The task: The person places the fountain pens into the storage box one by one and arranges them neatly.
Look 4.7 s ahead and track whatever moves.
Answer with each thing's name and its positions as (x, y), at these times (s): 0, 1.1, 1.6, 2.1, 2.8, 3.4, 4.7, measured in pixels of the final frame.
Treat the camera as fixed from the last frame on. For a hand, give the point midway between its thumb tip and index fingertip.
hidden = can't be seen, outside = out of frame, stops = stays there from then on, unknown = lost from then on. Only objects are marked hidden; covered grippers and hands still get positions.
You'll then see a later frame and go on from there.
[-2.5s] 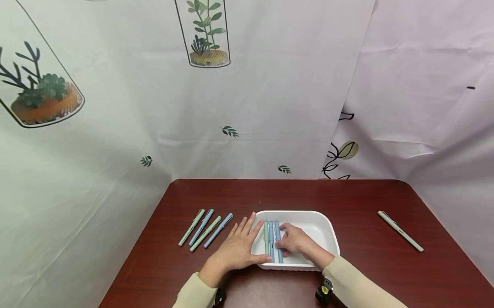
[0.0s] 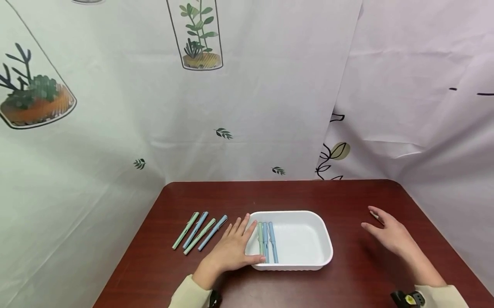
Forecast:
light green fountain pen: (376, 216) (386, 224) (385, 223) (384, 222) (370, 220) (352, 218) (312, 232)
right hand: (366, 217) (383, 219) (385, 222) (385, 223) (367, 209) (348, 206) (304, 217)

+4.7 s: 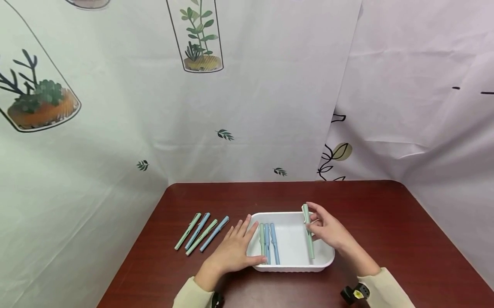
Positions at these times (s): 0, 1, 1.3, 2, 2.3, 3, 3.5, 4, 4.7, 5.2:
light green fountain pen: (309, 232) (294, 236) (292, 237) (286, 240) (285, 241) (281, 243) stops
right hand: (305, 218) (290, 222) (288, 225) (282, 231) (280, 232) (278, 236) (278, 238) (281, 235) (311, 230) (314, 234)

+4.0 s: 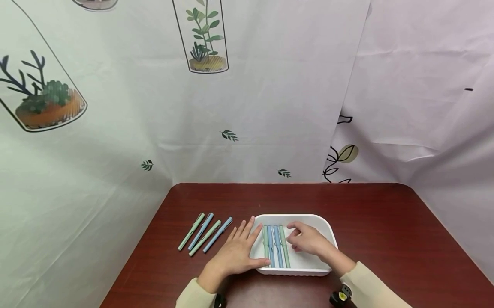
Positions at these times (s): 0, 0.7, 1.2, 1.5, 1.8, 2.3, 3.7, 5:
right hand: (285, 237) (315, 233) (318, 238) (318, 240) (317, 243) (316, 246) stops

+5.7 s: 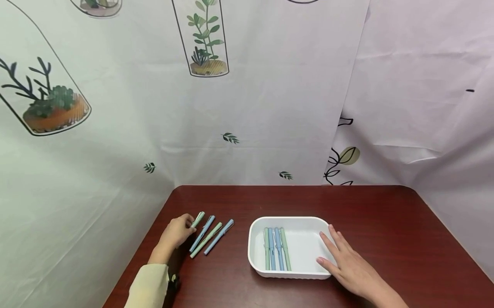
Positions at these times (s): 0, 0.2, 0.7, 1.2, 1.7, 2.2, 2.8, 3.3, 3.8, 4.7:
light green fountain pen: (194, 227) (191, 230) (200, 229) (220, 233) (244, 234) (267, 238) (287, 240) (299, 238) (307, 243) (316, 249)
left hand: (188, 229) (189, 227) (200, 228) (221, 230) (246, 228) (270, 231) (289, 234) (299, 233) (307, 237) (317, 248)

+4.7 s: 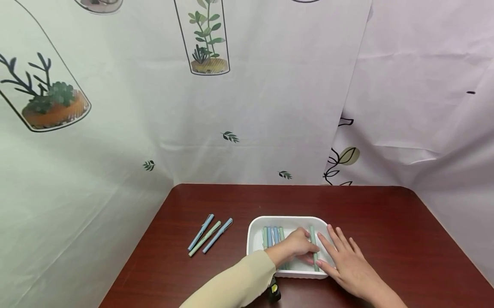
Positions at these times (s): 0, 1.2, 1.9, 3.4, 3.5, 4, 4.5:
left hand: (315, 247) (310, 249) (258, 219) (199, 218) (199, 219) (199, 224) (199, 226)

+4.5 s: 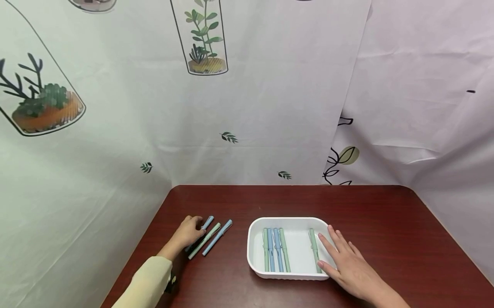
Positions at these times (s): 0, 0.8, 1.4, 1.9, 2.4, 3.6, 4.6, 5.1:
light blue fountain pen: (200, 233) (199, 229) (208, 226) (217, 228) (224, 229) (244, 232) (264, 235) (273, 238)
left hand: (198, 228) (197, 227) (206, 222) (216, 223) (224, 224) (244, 227) (264, 230) (273, 232)

